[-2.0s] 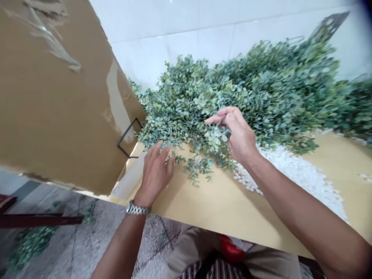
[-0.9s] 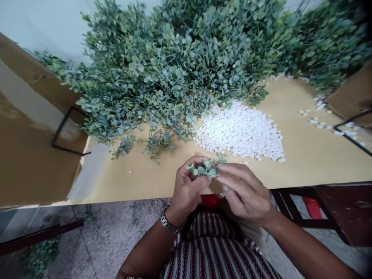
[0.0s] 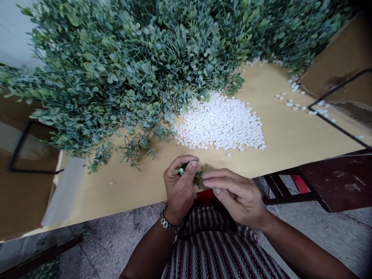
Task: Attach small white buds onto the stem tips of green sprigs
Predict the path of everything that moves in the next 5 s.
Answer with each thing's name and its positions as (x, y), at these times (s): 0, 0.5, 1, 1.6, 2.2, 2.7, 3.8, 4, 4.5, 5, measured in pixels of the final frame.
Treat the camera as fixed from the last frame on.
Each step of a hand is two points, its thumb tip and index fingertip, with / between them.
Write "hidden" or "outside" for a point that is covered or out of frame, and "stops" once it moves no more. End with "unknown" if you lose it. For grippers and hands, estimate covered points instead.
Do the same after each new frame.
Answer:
green leafy sprig: (195, 174) (198, 175) (205, 182) (206, 184) (207, 184) (206, 181) (206, 183) (207, 183) (207, 183) (198, 170)
small white bud: hidden hidden (222, 171) (224, 176) (221, 175) (219, 172) (219, 174) (218, 174) (213, 171) (212, 168)
left hand: (196, 161)/(195, 162) (203, 161)/(203, 163) (213, 171)/(216, 174) (218, 177)/(222, 182) (216, 177)/(220, 183) (211, 175)/(218, 181) (212, 176)/(217, 183) (212, 175)/(217, 183) (215, 171)/(217, 174) (216, 173)/(208, 158)
right hand: (215, 188)/(203, 185) (229, 156)/(228, 158) (221, 170)/(221, 169) (224, 173)/(224, 173) (221, 172)/(221, 172) (219, 172)/(218, 170) (218, 172)/(218, 172) (217, 172)/(218, 171) (214, 168)/(214, 166) (219, 174)/(216, 173)

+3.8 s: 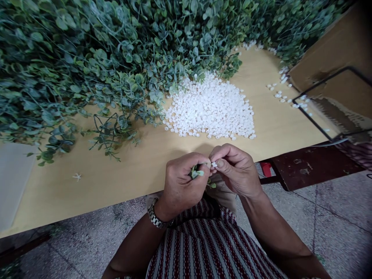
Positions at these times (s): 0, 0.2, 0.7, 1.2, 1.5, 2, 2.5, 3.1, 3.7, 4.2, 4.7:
green leafy sprig: (200, 174) (201, 174) (201, 174) (193, 160) (190, 168) (184, 157) (192, 160) (201, 168) stops
small white bud: (214, 164) (214, 165) (209, 161) (209, 157) (202, 167) (193, 152) (204, 156) (211, 164) stops
small white bud: hidden hidden hidden hidden hidden hidden (226, 156) (224, 166) stops
left hand: (206, 166)/(213, 174) (207, 166)/(213, 174) (210, 161)/(213, 164) (215, 163)/(205, 147) (212, 170)/(207, 171) (199, 155)/(198, 154) (209, 160)/(212, 162) (215, 170)/(220, 175) (212, 169)/(218, 174) (212, 169)/(218, 176) (212, 169)/(217, 177)
right hand: (214, 161)/(214, 162) (213, 162)/(213, 161) (210, 158)/(210, 155) (214, 164)/(212, 163) (209, 168)/(207, 168) (237, 136)/(235, 139) (227, 154)/(226, 156) (223, 163)/(221, 166) (224, 165)/(222, 167) stops

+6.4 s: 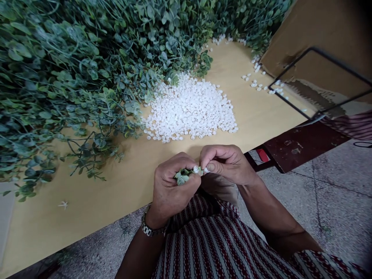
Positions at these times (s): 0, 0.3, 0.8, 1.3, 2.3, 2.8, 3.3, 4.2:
green leafy sprig: (185, 175) (186, 175) (185, 175) (185, 172) (203, 175) (196, 170) (192, 168) (200, 181)
small white bud: (196, 169) (196, 168) (195, 169) (195, 166) (208, 177) (199, 166) (197, 165) (205, 176)
small white bud: (206, 170) (205, 169) (204, 170) (200, 169) (214, 183) (209, 172) (206, 169) (215, 186)
left hand: (197, 172)/(202, 178) (197, 172)/(203, 177) (198, 172)/(203, 176) (197, 169)/(199, 176) (205, 166)/(204, 182) (194, 162)/(198, 162) (189, 158)/(191, 157) (198, 165)/(200, 168)
right hand: (205, 168)/(203, 171) (205, 168)/(203, 169) (203, 168)/(203, 169) (199, 166)/(202, 167) (209, 161)/(201, 162) (221, 142)/(214, 142) (221, 136)/(217, 138) (206, 164)/(207, 164)

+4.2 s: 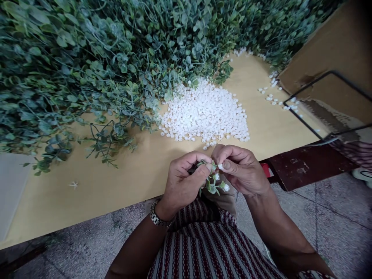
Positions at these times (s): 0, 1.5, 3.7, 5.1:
green leafy sprig: hidden hidden (103, 144) (172, 190)
small white bud: (226, 188) (224, 180) hidden hidden
small white bud: (220, 166) (212, 162) hidden hidden
left hand: (211, 165)/(213, 168) (204, 164)/(208, 171) (83, 137)/(95, 136) (162, 181)/(167, 178)
right hand: (220, 164)/(221, 165) (220, 162)/(220, 155) (169, 160)/(163, 156) (175, 167)/(176, 173)

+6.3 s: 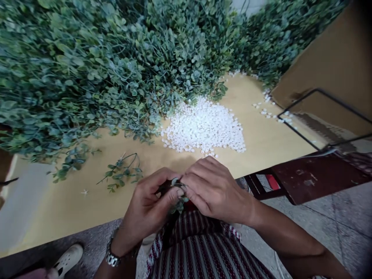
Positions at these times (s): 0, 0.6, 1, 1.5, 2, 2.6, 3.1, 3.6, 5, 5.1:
green leafy sprig: (179, 197) (187, 189) (191, 184) (190, 187) (187, 187) (187, 188) (189, 188) (189, 187) (193, 189) (193, 188)
small white bud: hidden hidden (202, 172) (200, 172) (202, 179) (201, 182) (205, 185) (205, 186) (205, 180) (205, 180)
left hand: (182, 189)/(185, 184) (186, 170)/(185, 171) (192, 175)/(192, 170) (191, 177)/(193, 175) (197, 181)/(202, 183) (193, 183)/(199, 188) (197, 186)/(204, 193) (197, 186)/(202, 194) (199, 181)/(204, 187) (199, 181)/(204, 187)
right hand: (185, 187)/(184, 186) (221, 158)/(216, 156) (202, 172)/(202, 172) (200, 173)/(199, 172) (202, 176)/(203, 177) (201, 179)/(201, 181) (204, 182)/(204, 185) (204, 184)/(204, 186) (206, 179)/(204, 179) (206, 179)/(204, 179)

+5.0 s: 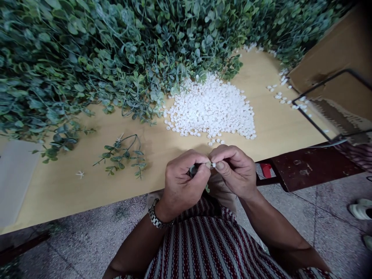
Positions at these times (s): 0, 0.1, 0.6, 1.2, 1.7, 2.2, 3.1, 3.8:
green leafy sprig: (200, 174) (200, 173) (200, 176) (198, 178) (197, 179) (197, 175) (208, 179) (202, 178)
small white bud: (214, 165) (213, 165) (211, 164) (213, 171) (212, 174) (211, 172) (212, 168) (186, 164)
left hand: (207, 165)/(213, 172) (207, 165)/(213, 172) (205, 165)/(210, 170) (205, 170)/(212, 179) (207, 173)/(213, 184) (205, 170)/(211, 178) (209, 170)/(216, 174) (187, 162)/(192, 168)
right hand: (215, 164)/(214, 164) (214, 164)/(213, 164) (212, 166)/(211, 164) (213, 172)/(213, 170) (214, 175)/(213, 176) (211, 171)/(213, 172) (212, 167)/(214, 169) (209, 169)/(201, 155)

